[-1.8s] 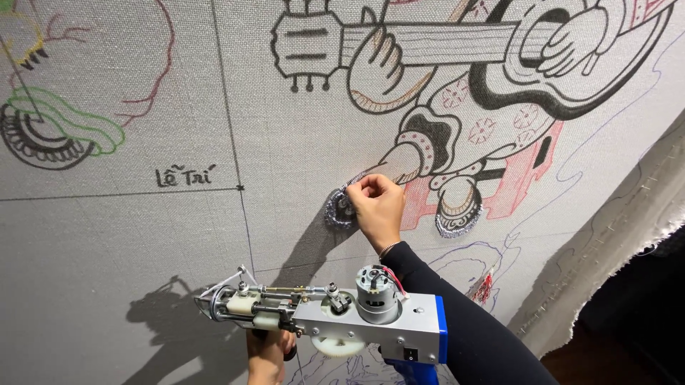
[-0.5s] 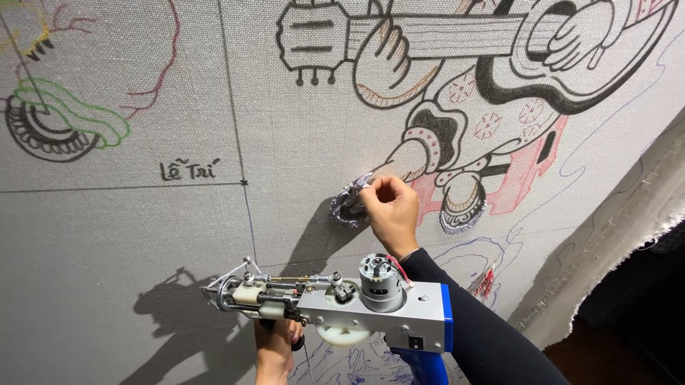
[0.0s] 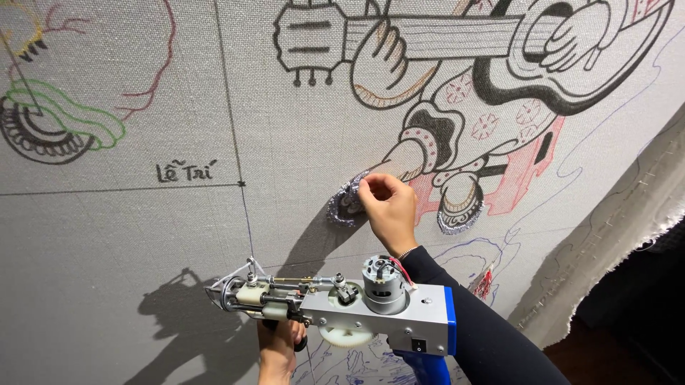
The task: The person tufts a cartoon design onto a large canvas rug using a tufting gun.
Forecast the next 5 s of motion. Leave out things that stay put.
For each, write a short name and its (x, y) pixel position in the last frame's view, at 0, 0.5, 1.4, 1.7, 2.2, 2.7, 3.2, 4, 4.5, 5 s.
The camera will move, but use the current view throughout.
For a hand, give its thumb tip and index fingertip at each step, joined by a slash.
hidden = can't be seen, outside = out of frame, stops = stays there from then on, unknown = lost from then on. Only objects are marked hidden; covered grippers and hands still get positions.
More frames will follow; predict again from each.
left hand: (284, 307)/(287, 325) (282, 306)/(285, 328) (286, 308)/(288, 323) (283, 305)/(286, 328) (287, 305)/(293, 322) (285, 306)/(287, 326) (285, 305)/(289, 321) (290, 303)/(292, 321) (295, 301)/(297, 308) (294, 301)/(299, 315)
right hand: (362, 183)/(363, 182) (360, 183)/(367, 187) (359, 182)/(365, 186) (370, 196)/(375, 196) (357, 178)/(363, 180) (364, 185)/(368, 182) (357, 174)/(363, 177) (367, 181)/(372, 178) (367, 187)/(373, 187) (370, 192)/(376, 193)

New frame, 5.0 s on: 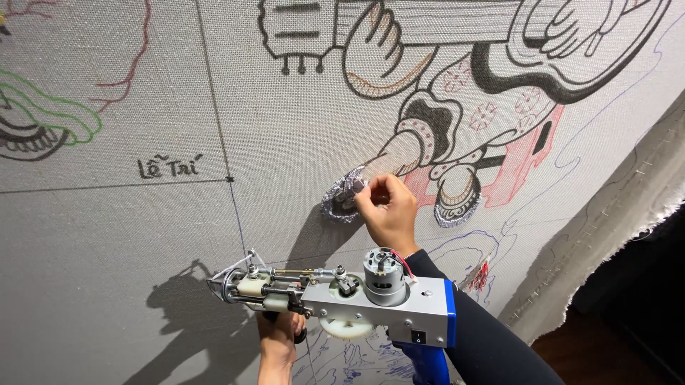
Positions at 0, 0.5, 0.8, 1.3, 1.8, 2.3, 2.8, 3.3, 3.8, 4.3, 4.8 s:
silver and blue tufting gun: (346, 299) (347, 298) (349, 299) (351, 299) (351, 302) (355, 304) stops
left hand: (286, 300)/(292, 315) (286, 296)/(294, 310) (289, 301)/(293, 320) (288, 299)/(292, 311) (291, 304)/(291, 320) (288, 301)/(292, 313) (293, 308)/(292, 314) (292, 305)/(294, 316) (293, 305)/(295, 314) (294, 298)/(296, 301) (295, 299)/(301, 303)
right hand: (361, 187)/(368, 188) (364, 181)/(370, 179) (360, 187)/(365, 177) (358, 183)/(366, 180) (362, 193)/(362, 187) (351, 181)/(359, 173) (362, 198)/(365, 194) (351, 203)/(352, 176) (352, 207)/(352, 193) (364, 228)/(364, 198) (370, 218)/(370, 197)

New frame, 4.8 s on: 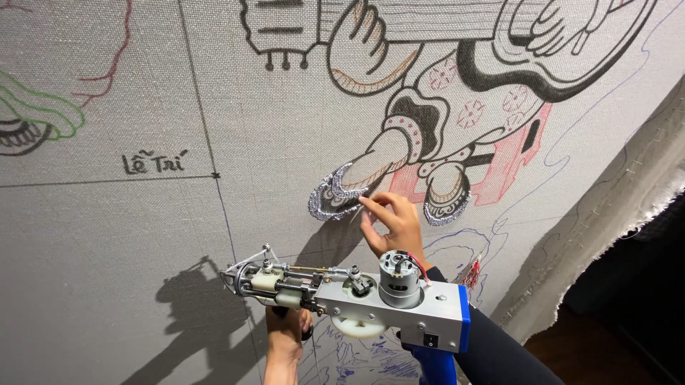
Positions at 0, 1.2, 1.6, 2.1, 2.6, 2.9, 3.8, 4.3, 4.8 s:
silver and blue tufting gun: (356, 301) (356, 301) (354, 303) (348, 305) (346, 304) stops
left hand: (292, 297)/(298, 300) (296, 303)/(295, 308) (294, 302)/(292, 309) (287, 303)/(286, 308) (286, 302)/(284, 310) stops
right hand: (365, 216)/(366, 195) (340, 225)/(336, 195) (331, 198)/(336, 186) (330, 203)/(337, 200) (334, 192)/(340, 194) (332, 197)/(337, 190) (342, 188)/(344, 189) (331, 192)/(332, 190) (332, 190)/(337, 190)

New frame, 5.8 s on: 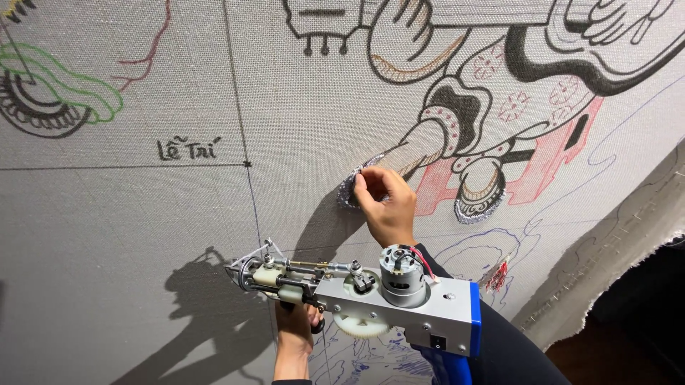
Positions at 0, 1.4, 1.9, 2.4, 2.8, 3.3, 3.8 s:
silver and blue tufting gun: (359, 296) (359, 294) (360, 297) (361, 294) (368, 300) (369, 298) (375, 298)
left hand: (298, 287)/(305, 305) (299, 282)/(309, 295) (300, 284)/(307, 296) (300, 280)/(309, 296) (305, 282)/(313, 294) (313, 287)/(315, 293) (319, 288)/(318, 291)
right hand: (359, 178)/(362, 174) (366, 206)/(367, 206) (353, 205)/(357, 203) (367, 216)/(368, 212) (367, 219)/(370, 214) (368, 217)/(372, 214) (388, 215)/(390, 212)

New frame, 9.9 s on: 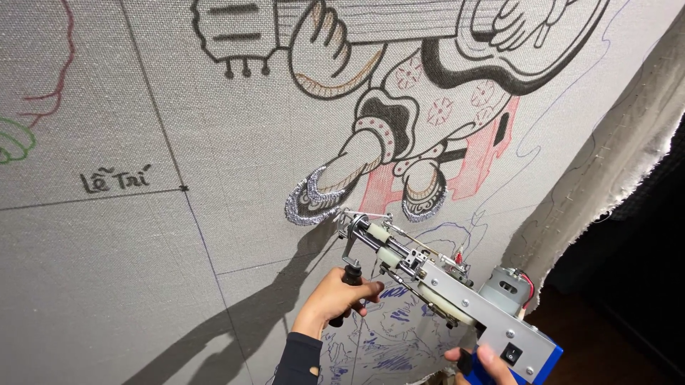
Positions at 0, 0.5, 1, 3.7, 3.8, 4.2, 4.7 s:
silver and blue tufting gun: (441, 289) (437, 284) (408, 270) (422, 292) (395, 292) (320, 296) (310, 304)
left hand: (378, 286)/(373, 294) (374, 283)/(375, 285) (349, 254)/(347, 256) (354, 286)/(350, 283) (330, 289)/(329, 299) (275, 307)/(277, 292) (270, 305)/(269, 293)
right hand: (485, 349)/(456, 355) (478, 342)/(449, 352) (413, 332)/(399, 333) unknown

